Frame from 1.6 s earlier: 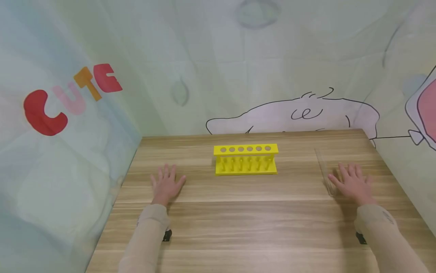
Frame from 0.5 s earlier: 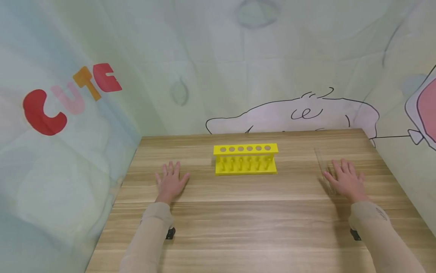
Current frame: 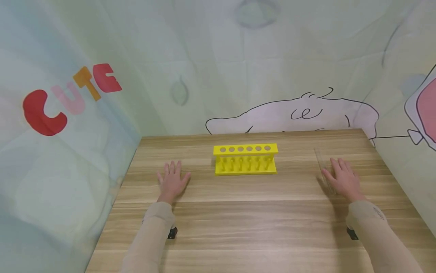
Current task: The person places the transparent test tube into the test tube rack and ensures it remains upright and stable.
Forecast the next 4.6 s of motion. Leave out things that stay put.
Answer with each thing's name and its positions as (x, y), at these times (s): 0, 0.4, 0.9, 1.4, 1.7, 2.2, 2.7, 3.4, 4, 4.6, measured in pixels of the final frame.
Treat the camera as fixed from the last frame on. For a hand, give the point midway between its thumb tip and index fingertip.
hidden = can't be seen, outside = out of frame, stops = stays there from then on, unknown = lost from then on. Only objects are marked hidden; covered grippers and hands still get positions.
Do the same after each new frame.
left hand: (178, 166) (180, 165) (183, 164) (186, 162) (188, 160) (191, 158) unknown
right hand: (318, 163) (316, 161) (316, 158) (317, 155) (317, 153) (316, 154) (315, 155) (317, 154) (315, 157) (313, 160)

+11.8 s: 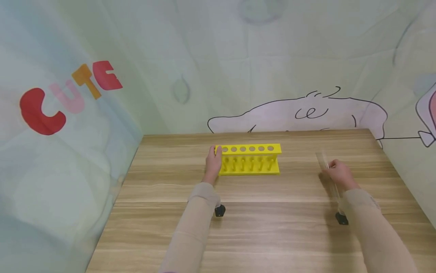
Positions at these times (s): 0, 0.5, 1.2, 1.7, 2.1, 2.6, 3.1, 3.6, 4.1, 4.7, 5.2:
transparent test tube: (330, 171) (330, 169) (329, 167) (328, 165) (328, 164) (328, 162) (326, 159) (325, 157) (324, 154) (323, 152) (321, 149)
right hand: (315, 169) (317, 165) (316, 159) (315, 158) (315, 158) (314, 156) (312, 152) (310, 149) (308, 147) (308, 145) (307, 143)

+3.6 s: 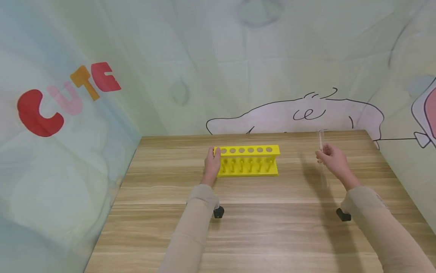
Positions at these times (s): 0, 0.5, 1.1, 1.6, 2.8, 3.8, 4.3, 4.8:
transparent test tube: (323, 158) (322, 155) (321, 153) (319, 150) (317, 142) (315, 136) (313, 131) (311, 127)
right hand: (308, 150) (306, 148) (306, 146) (305, 144) (301, 138) (300, 131) (299, 127) (297, 126)

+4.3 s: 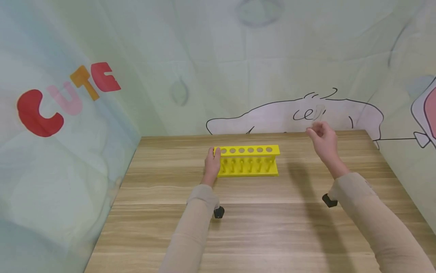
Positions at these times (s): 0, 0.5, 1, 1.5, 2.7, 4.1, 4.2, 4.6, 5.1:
transparent test tube: (313, 131) (311, 127) (307, 125) (303, 123) (292, 124) (281, 125) (280, 125) (278, 126) (277, 126)
right hand: (299, 127) (297, 126) (293, 124) (288, 124) (277, 123) (268, 121) (267, 121) stops

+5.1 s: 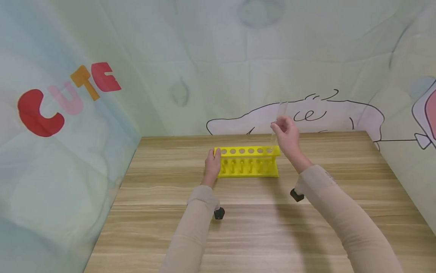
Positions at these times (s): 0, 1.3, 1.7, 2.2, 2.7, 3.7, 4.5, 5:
transparent test tube: (277, 127) (275, 129) (274, 131) (273, 133) (272, 136) (272, 139) stops
right hand: (264, 122) (262, 124) (262, 126) (261, 128) (260, 129) (260, 132) stops

